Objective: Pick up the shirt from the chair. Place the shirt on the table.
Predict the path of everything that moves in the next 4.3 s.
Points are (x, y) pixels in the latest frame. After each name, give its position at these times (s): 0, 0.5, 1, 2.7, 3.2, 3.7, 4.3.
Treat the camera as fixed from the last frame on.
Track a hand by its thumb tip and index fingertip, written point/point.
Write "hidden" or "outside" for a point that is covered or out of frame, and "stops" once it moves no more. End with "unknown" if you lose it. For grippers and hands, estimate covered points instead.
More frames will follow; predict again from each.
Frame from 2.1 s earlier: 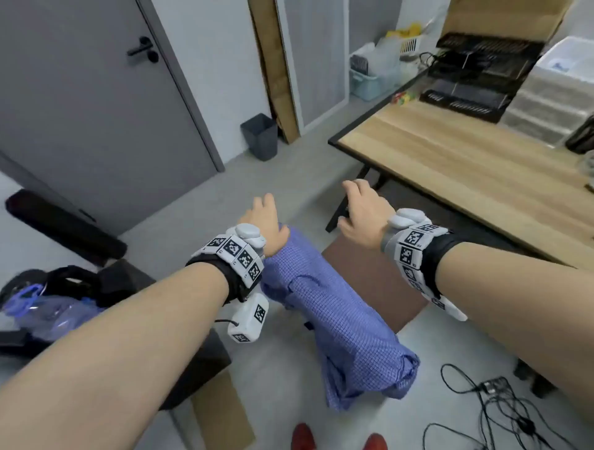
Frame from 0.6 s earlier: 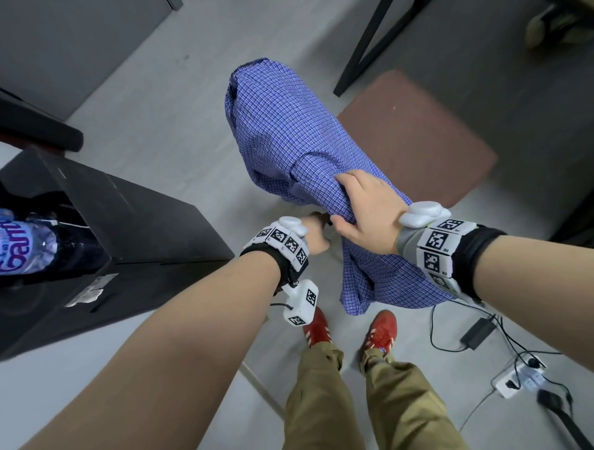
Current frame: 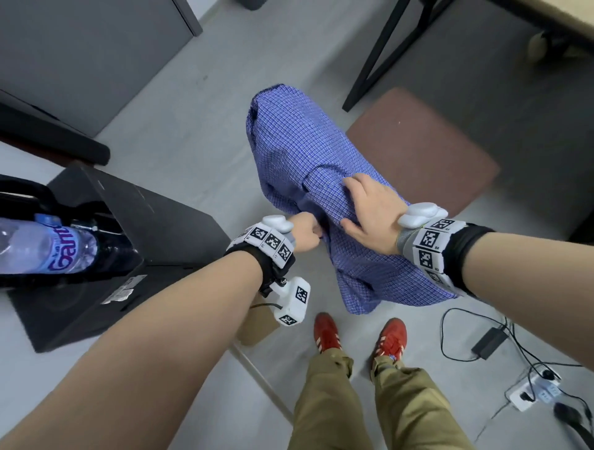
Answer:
blue checked shirt: (334, 199) (391, 247) (504, 278) hidden hidden hidden hidden
left hand: (313, 238)/(317, 244) (291, 169)/(333, 165) (356, 152)/(353, 134) unknown
right hand: (343, 223)/(347, 188) (306, 185)/(340, 171) (397, 122)/(406, 133) unknown

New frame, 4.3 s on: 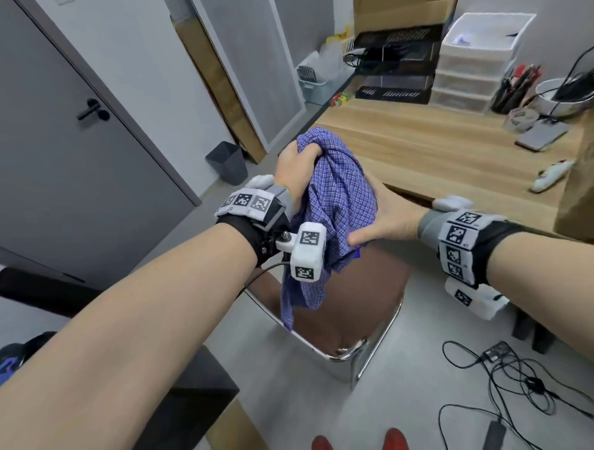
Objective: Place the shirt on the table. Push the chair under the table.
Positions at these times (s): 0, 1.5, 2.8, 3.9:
blue checked shirt: (332, 204) (373, 147) (413, 146) (415, 150)
left hand: (319, 153)/(325, 153) (369, 133)/(356, 137) (379, 164)/(384, 149) (279, 216)/(276, 206)
right hand: (344, 243)/(345, 171) (361, 147)/(366, 126) (437, 160)/(436, 145) (329, 220)/(343, 212)

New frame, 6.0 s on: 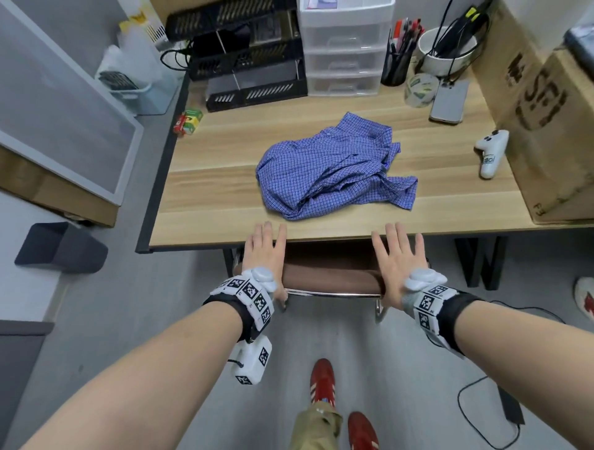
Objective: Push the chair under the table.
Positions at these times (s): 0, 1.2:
brown chair with metal frame: (329, 274) (345, 278)
left hand: (287, 300)/(280, 226) (302, 287)/(299, 249)
right hand: (379, 283)/(379, 229) (395, 267)/(388, 249)

